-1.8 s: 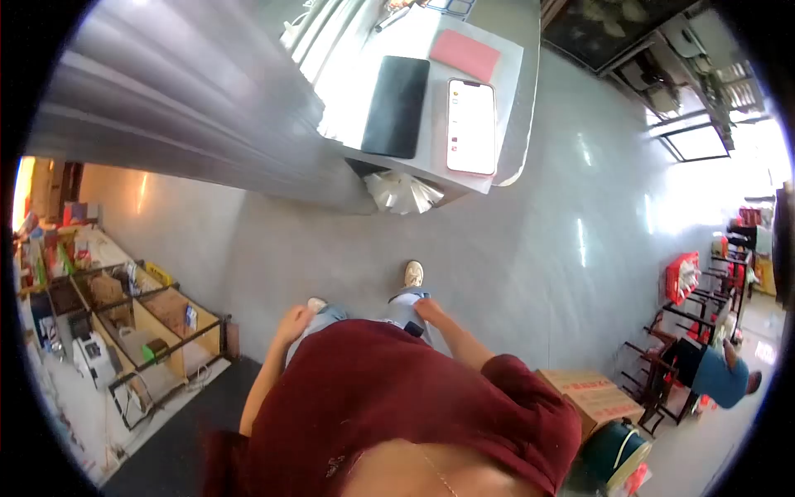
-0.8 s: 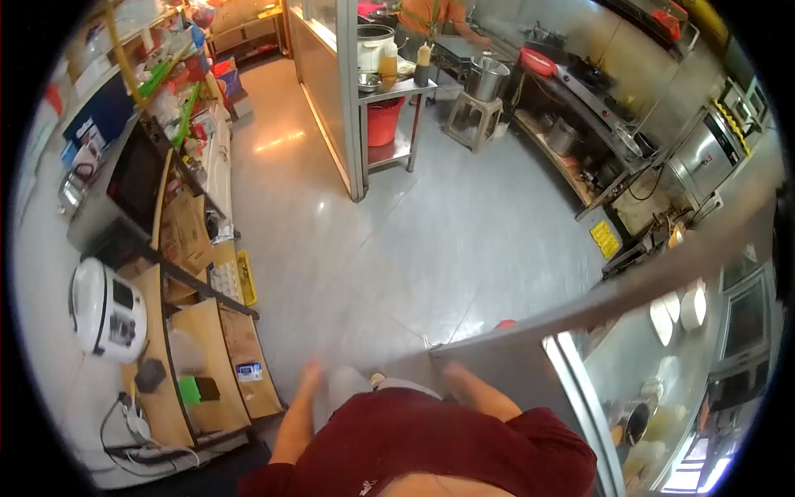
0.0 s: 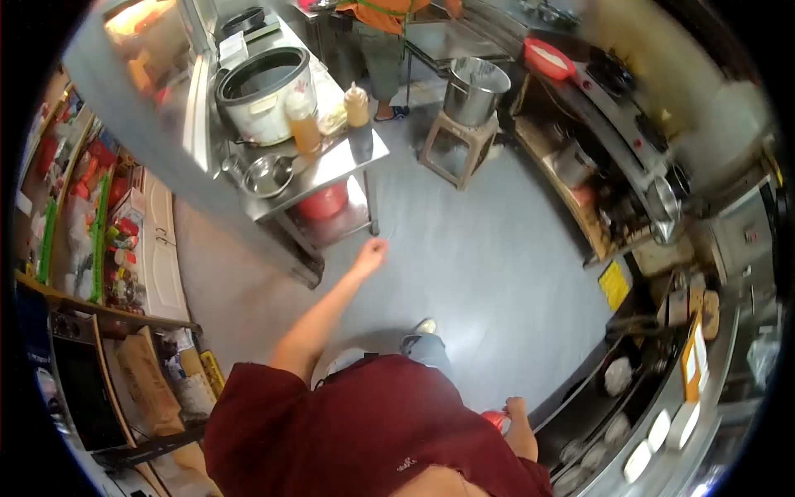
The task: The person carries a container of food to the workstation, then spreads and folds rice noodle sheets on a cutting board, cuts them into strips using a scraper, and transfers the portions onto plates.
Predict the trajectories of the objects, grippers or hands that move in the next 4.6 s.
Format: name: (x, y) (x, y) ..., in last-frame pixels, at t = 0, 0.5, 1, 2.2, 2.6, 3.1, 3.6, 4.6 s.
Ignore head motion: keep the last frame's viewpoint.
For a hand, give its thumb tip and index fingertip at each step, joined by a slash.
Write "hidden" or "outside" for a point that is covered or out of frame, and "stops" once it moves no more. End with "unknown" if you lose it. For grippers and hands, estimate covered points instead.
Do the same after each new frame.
left hand: (386, 244)/(386, 243) (411, 122)/(410, 127) (374, 116)/(375, 117) (384, 106)/(388, 105) (521, 106)/(519, 111) (633, 185)/(631, 190) (675, 196)/(671, 196) (700, 213)/(694, 212)
right hand: (506, 401)/(505, 402) (482, 186)/(480, 190) (467, 145)/(467, 150) (443, 75)/(439, 79) (597, 101)/(595, 104) (767, 219)/(766, 217) unknown

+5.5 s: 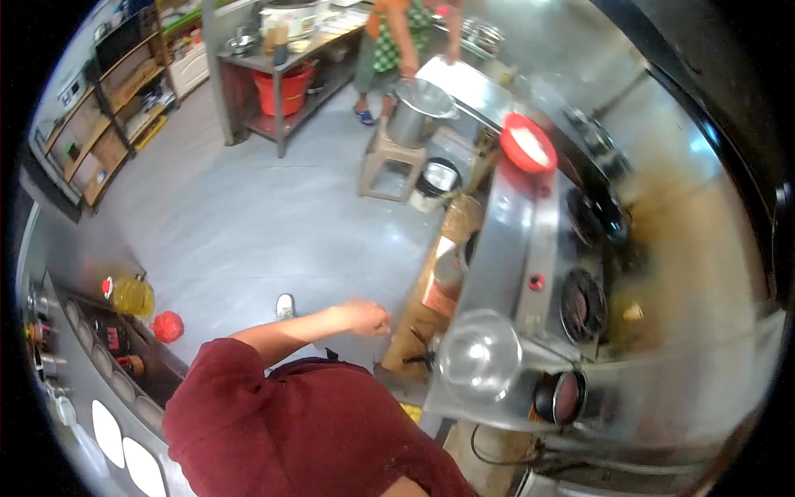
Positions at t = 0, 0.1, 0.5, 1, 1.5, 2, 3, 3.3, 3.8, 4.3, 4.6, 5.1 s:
clear plastic container of rice rolls: (298, 45) (298, 45) (298, 45) (298, 45) (293, 44) (314, 34) (262, 19) (243, 16) (225, 33) (230, 29) (248, 13) (251, 14)
squeeze bottle of amber oil with white cap: (268, 40) (268, 40) (268, 40) (268, 40) (268, 40) (268, 40) (268, 40) (268, 40) (268, 38) (282, 20) outside outside
left hand: (387, 331)/(386, 325) (354, 289)/(353, 286) (300, 135)/(301, 139) (278, 64)/(279, 70) (258, 40)/(260, 44) (261, 19)/(262, 23) outside/(252, 7) (252, 3)/(240, 11) (226, 21)/(223, 26) (214, 22)/(220, 25) (232, 9)/(239, 12) (237, 10)/(243, 14)

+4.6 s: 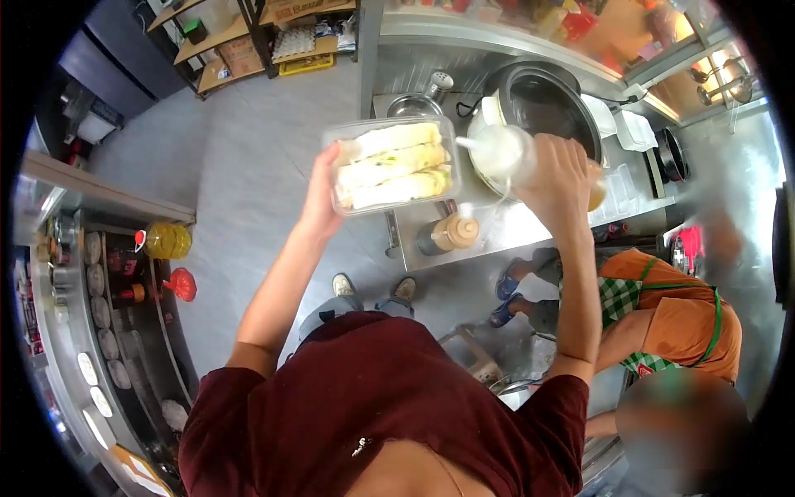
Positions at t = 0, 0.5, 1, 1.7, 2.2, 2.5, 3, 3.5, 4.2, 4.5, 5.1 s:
clear plastic container of rice rolls: (391, 165) (404, 172) (416, 155) (210, 281) (143, 327) (110, 293) (73, 274) (72, 300) (63, 304) (66, 303) (71, 301)
squeeze bottle of amber oil with white cap: (542, 169) (541, 177) (537, 186) (475, 177) stops
clear plastic container lid: hidden hidden hidden hidden (64, 346) (64, 346) (64, 346) (61, 344) (58, 302) (67, 302) (73, 300)
left hand: (334, 142)/(368, 143) (352, 152)/(383, 152) (347, 151)/(386, 146) (172, 314)/(193, 281) (118, 343)/(130, 322) (92, 313)/(103, 295) (65, 333)/(68, 332) (66, 333)/(63, 333) (65, 320)/(66, 319) (72, 320)/(73, 320) (66, 313)/(70, 312)
right hand: (520, 176)/(537, 145) (519, 174)/(514, 156) (526, 191)/(544, 164) (513, 206)/(517, 197) (143, 275)/(147, 283) (107, 257)/(113, 266) (67, 252)/(70, 260) (69, 282)/(73, 286) (59, 286)/(61, 280) (70, 285)/(70, 278) (80, 278)/(83, 278)

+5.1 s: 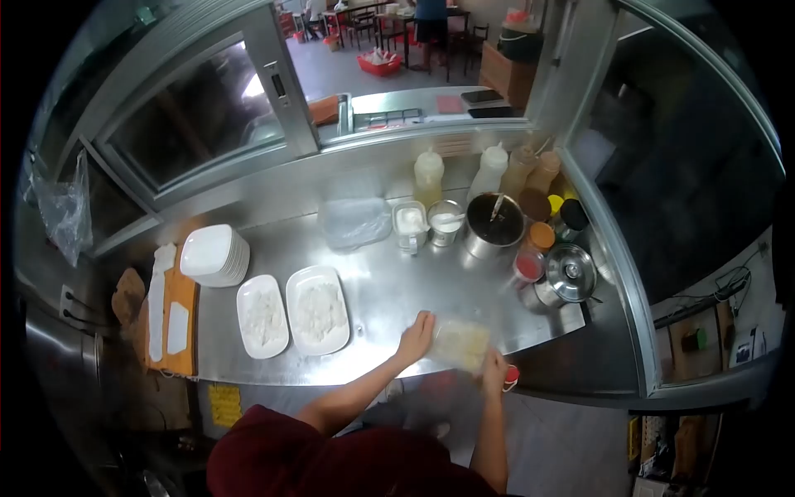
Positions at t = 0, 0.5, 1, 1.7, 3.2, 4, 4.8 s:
clear plastic container of rice rolls: (458, 345) (538, 477) (614, 490) (707, 354) (497, 371) (466, 307) (466, 307)
clear plastic container lid: (458, 343) (540, 476) (617, 490) (709, 352) (497, 372) (465, 306) (465, 306)
left hand: (433, 314)/(431, 315) (557, 451)/(539, 451) (638, 467)/(618, 469) (705, 354)/(698, 355) outside (226, 470)/(232, 470) (141, 300)/(142, 297)
right hand: (491, 349)/(488, 348) (571, 475)/(559, 474) (634, 493)/(623, 489) (716, 347)/(704, 346) (518, 359)/(499, 362) (210, 380)/(214, 376) (171, 326)/(172, 307)

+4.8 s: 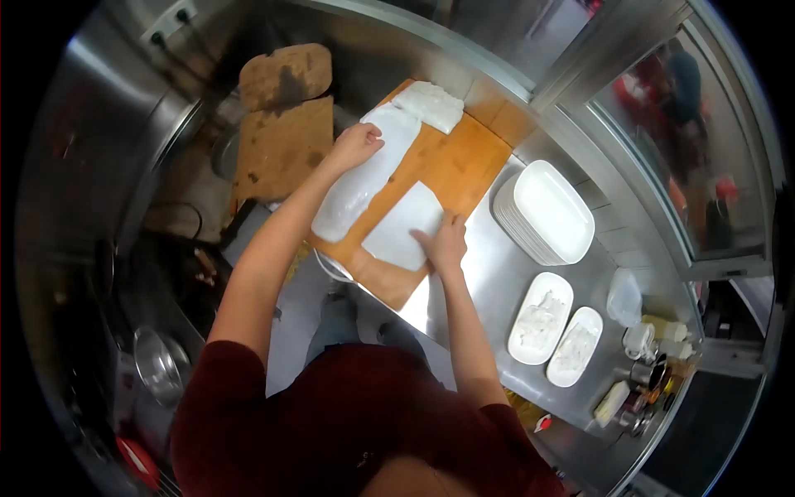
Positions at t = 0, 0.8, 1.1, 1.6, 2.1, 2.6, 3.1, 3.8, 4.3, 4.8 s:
long white rice noodle sheet: (363, 174) (365, 175) (361, 183) (356, 144) (427, 86) (406, 210) (407, 219) (405, 213) stops
white plastic dough scraper: (405, 227) (412, 227) (402, 212) (435, 255) (460, 306) (470, 255) (468, 213) (438, 139) (436, 141) (428, 149)
left hand: (379, 142)/(375, 135) (394, 127)/(398, 116) (389, 138)/(393, 125) (381, 101)/(383, 107) (417, 41)/(442, 43) (359, 282)/(370, 275) (443, 158)/(442, 148) (394, 179)/(396, 167) (389, 193)/(393, 183) (386, 188)/(389, 181)
right hand: (420, 233)/(447, 214) (413, 240)/(441, 243) (410, 225)/(433, 228) (447, 272)/(448, 265) (462, 325)/(469, 317) (471, 276)/(474, 269) (465, 232)/(469, 229) (456, 155)/(450, 145) (455, 156)/(449, 143) (448, 161)/(440, 155)

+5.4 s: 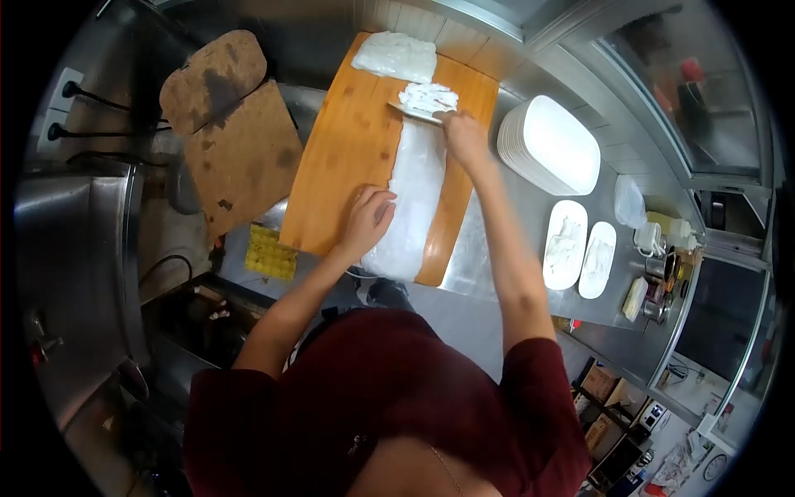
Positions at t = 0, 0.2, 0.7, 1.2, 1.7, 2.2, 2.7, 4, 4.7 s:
long white rice noodle sheet: (414, 196) (412, 199) (412, 205) (412, 209) (410, 214) (410, 223) (408, 225) (401, 210) (403, 200)
white plastic dough scraper: (417, 113) (412, 121) (411, 131) (410, 144) (406, 163) (399, 185) (395, 196) (379, 227) (377, 258)
left hand: (391, 209)/(392, 200) (394, 209)/(394, 200) (386, 218)/(386, 208) (383, 221)/(383, 212) (382, 239)/(382, 229) (394, 259)/(393, 252) (399, 271)/(399, 265) (386, 288)/(390, 282) (378, 286)/(383, 278)
right hand: (450, 130)/(435, 118) (444, 138)/(430, 128) (442, 159)/(433, 150) (442, 173)/(430, 164) (439, 178)/(425, 167) (433, 198)/(424, 191) (427, 205)/(418, 200) (413, 245)/(404, 239) (407, 274)/(401, 268)

